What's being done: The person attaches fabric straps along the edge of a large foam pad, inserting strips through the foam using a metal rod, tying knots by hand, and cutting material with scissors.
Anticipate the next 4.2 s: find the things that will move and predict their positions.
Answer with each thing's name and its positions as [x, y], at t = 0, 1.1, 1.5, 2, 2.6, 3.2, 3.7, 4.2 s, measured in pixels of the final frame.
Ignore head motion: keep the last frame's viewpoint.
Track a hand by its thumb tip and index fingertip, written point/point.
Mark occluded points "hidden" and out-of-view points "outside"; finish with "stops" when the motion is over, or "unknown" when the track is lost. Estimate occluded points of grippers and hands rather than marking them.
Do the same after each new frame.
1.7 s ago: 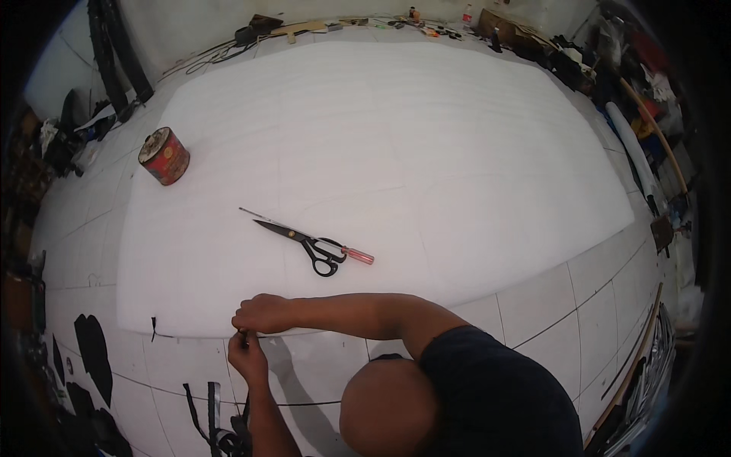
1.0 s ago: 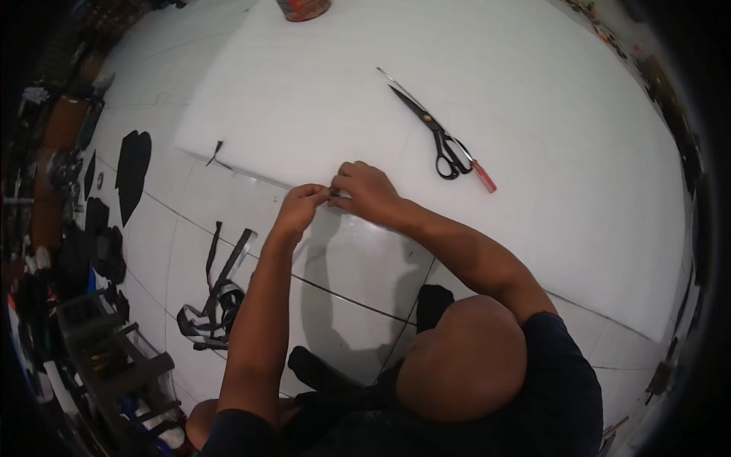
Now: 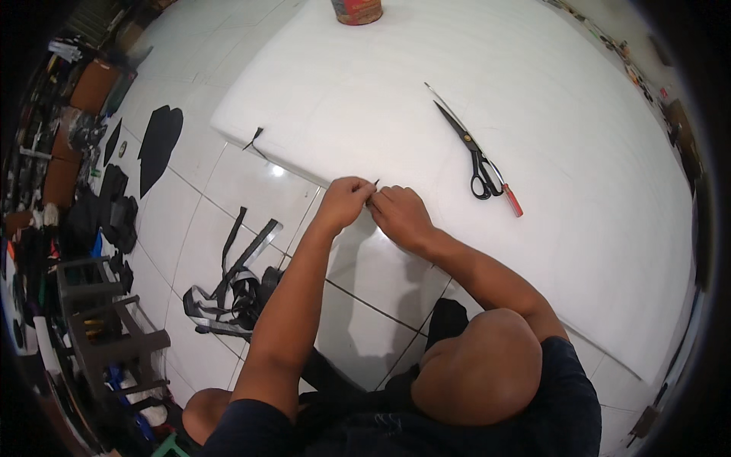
large black scissors: [473, 149] [473, 149] [473, 149] [473, 149] [473, 149] [470, 181] [420, 250] [584, 204]
tangled black and silver fabric strap: [240, 297] [251, 300] [251, 297] [247, 293] [261, 289] [253, 298] [252, 313] [271, 330]
left hand: [371, 186]/[367, 191] [371, 197]/[368, 194] [366, 190]/[365, 191] [359, 196]/[353, 197] [360, 213]/[363, 218] [352, 226]/[353, 234] [341, 226]/[339, 229] [472, 263]/[475, 260]
right hand: [374, 207]/[378, 208] [377, 200]/[383, 194] [379, 192]/[377, 187] [382, 198]/[384, 194] [509, 185]/[516, 176] [484, 206]/[489, 204] [434, 266]/[447, 269] [579, 223]/[594, 223]

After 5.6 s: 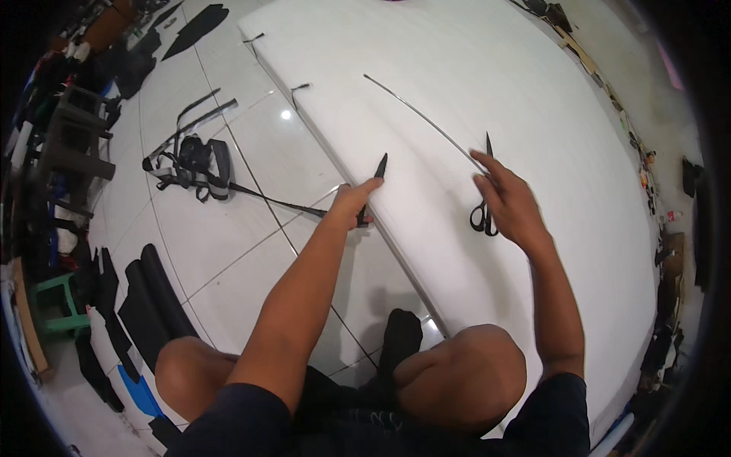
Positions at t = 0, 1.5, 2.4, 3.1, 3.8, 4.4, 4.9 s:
long metal rod with red handle: [436, 127] [432, 159] [408, 158] [412, 152] [498, 179] [465, 176] [465, 176]
tangled black and silver fabric strap: [198, 163] [198, 163] [200, 165] [231, 170] [239, 171] [241, 174] [249, 175]
left hand: [384, 183]/[366, 191] [382, 179]/[379, 192] [373, 150]/[365, 164] [369, 153]/[355, 158] [371, 200]/[376, 187] [349, 213]/[347, 214] [347, 191]/[346, 192]
right hand: [481, 178]/[477, 158] [480, 138]/[464, 135] [422, 142]/[420, 142] [433, 132]/[433, 133] [516, 247]/[518, 237] [347, 239]/[348, 243] [349, 225]/[343, 233]

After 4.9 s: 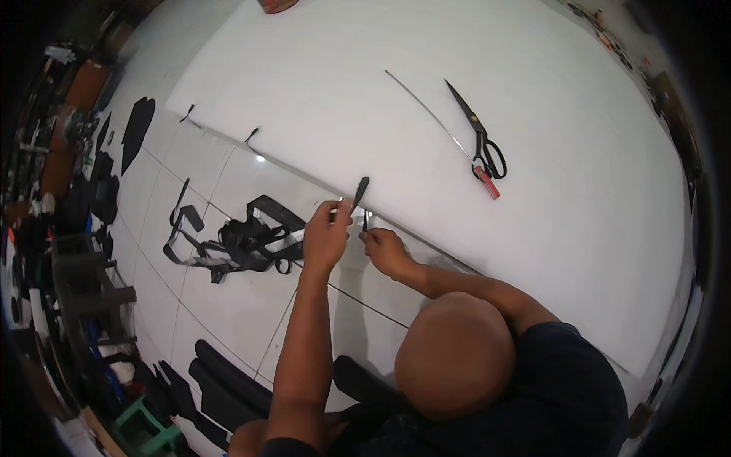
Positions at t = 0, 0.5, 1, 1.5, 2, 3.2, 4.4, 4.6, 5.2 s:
tangled black and silver fabric strap: [249, 240] [243, 241] [248, 241] [250, 239] [243, 245] [247, 238] [262, 239] [265, 240] [256, 239]
left hand: [344, 206]/[345, 207] [353, 192]/[347, 192] [356, 195]/[353, 195] [357, 190]/[348, 188] [349, 186]/[351, 194] [352, 190]/[353, 197] [337, 190]/[331, 188] [334, 189]/[340, 190] [333, 198]/[329, 201]
right hand: [365, 234]/[364, 244] [376, 263]/[379, 263] [369, 187]/[370, 184] [351, 179]/[351, 175] [355, 201]/[360, 189] [365, 209]/[366, 208] [346, 194]/[351, 190] [349, 188]/[353, 186] [381, 177]/[381, 172]

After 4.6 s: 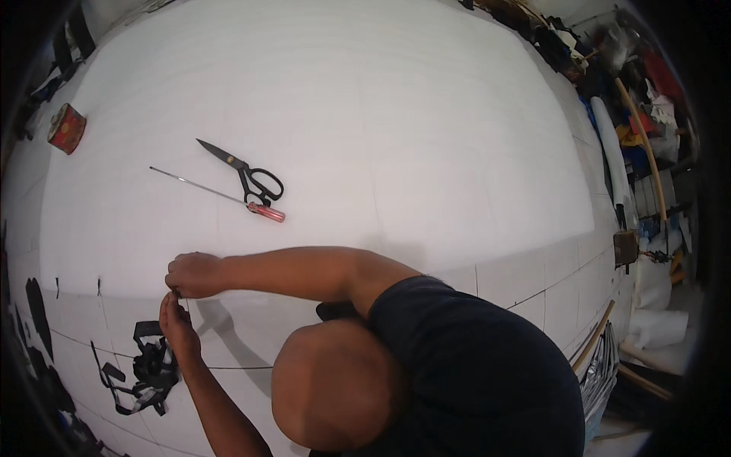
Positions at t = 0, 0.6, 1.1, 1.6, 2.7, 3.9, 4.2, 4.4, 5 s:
large black scissors: [241, 167] [241, 167] [243, 163] [272, 134] [196, 289] [204, 251] [251, 188] [319, 176] [299, 275]
tangled black and silver fabric strap: [152, 368] [148, 370] [144, 379] [144, 380] [140, 387] [141, 442] [174, 429] [253, 424] outside
left hand: [173, 294]/[179, 291] [178, 301]/[180, 304] [179, 325]/[179, 326] [177, 331]/[178, 331] [174, 336]/[175, 335] outside [202, 442]/[202, 443] [287, 416]/[284, 406] [371, 356]/[324, 313]
right hand: [177, 290]/[181, 284] [194, 265]/[193, 259] [269, 196]/[279, 178] [305, 156]/[308, 137] [227, 323]/[226, 308] [246, 286]/[241, 267] [298, 231]/[291, 208] [355, 227]/[354, 202] [355, 311]/[346, 281]

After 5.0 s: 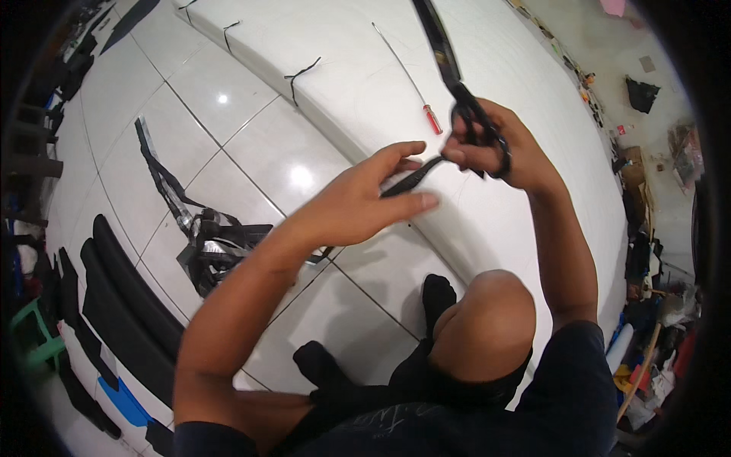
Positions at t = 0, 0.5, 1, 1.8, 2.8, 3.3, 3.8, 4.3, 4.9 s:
large black scissors: [457, 89] [504, 131] [505, 145] stops
long metal rod with red handle: [409, 78] [409, 78] [409, 78] [409, 78] [409, 78] [409, 78] [401, 81] [454, 107] [490, 188]
tangled black and silver fabric strap: [220, 246] [224, 255] [232, 253] [224, 249] [264, 241] [249, 242] [238, 249] [225, 250] [225, 250]
left hand: [418, 201]/[409, 153] [288, 212]/[277, 205] [389, 180]/[383, 182] [392, 182]/[391, 183] [415, 185]/[411, 180] [404, 178]/[394, 196] [395, 173]/[366, 188] [410, 170]/[375, 180] [409, 173]/[366, 177]
right hand: [453, 150]/[459, 135] [495, 149]/[507, 151] [427, 222]/[433, 198] [426, 215]/[429, 211] [431, 193]/[422, 181] [423, 162]/[426, 160] [410, 147]/[418, 135] [506, 154]/[501, 139] [553, 219]/[539, 199]

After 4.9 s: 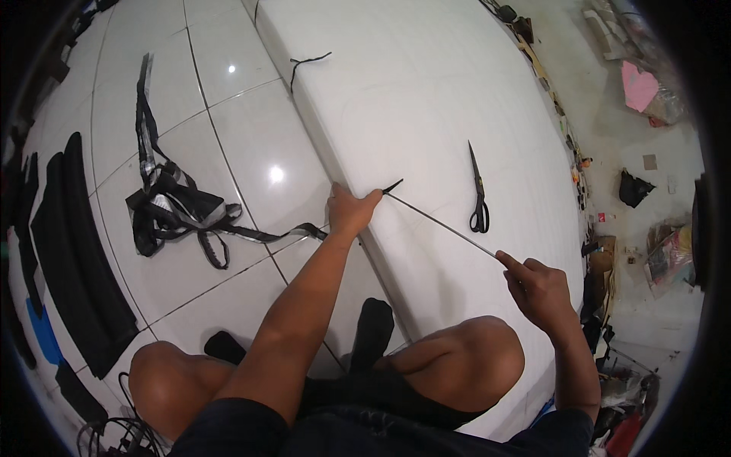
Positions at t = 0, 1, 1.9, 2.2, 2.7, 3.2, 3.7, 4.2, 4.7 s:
long metal rod with red handle: [455, 231] [414, 181] [423, 187] [492, 158] [450, 190] [454, 196] stops
tangled black and silver fabric strap: [175, 211] [175, 206] [180, 208] [178, 205] [170, 214] [188, 210] [191, 208] [186, 208] [183, 215]
left hand: [378, 195]/[335, 186] [375, 179]/[353, 193] [379, 181]/[347, 177] [372, 182]/[347, 179] [334, 201]/[327, 207] [332, 229]/[331, 231] [379, 205]/[375, 192] [376, 186]/[367, 185] [368, 186]/[365, 184]
right hand: [512, 278]/[503, 253] [460, 175]/[449, 175] [466, 186]/[457, 192] [573, 191]/[558, 178] [455, 241]/[465, 226] [333, 222]/[327, 223] [333, 244]/[329, 248] [389, 209]/[388, 205] [330, 233]/[327, 227]

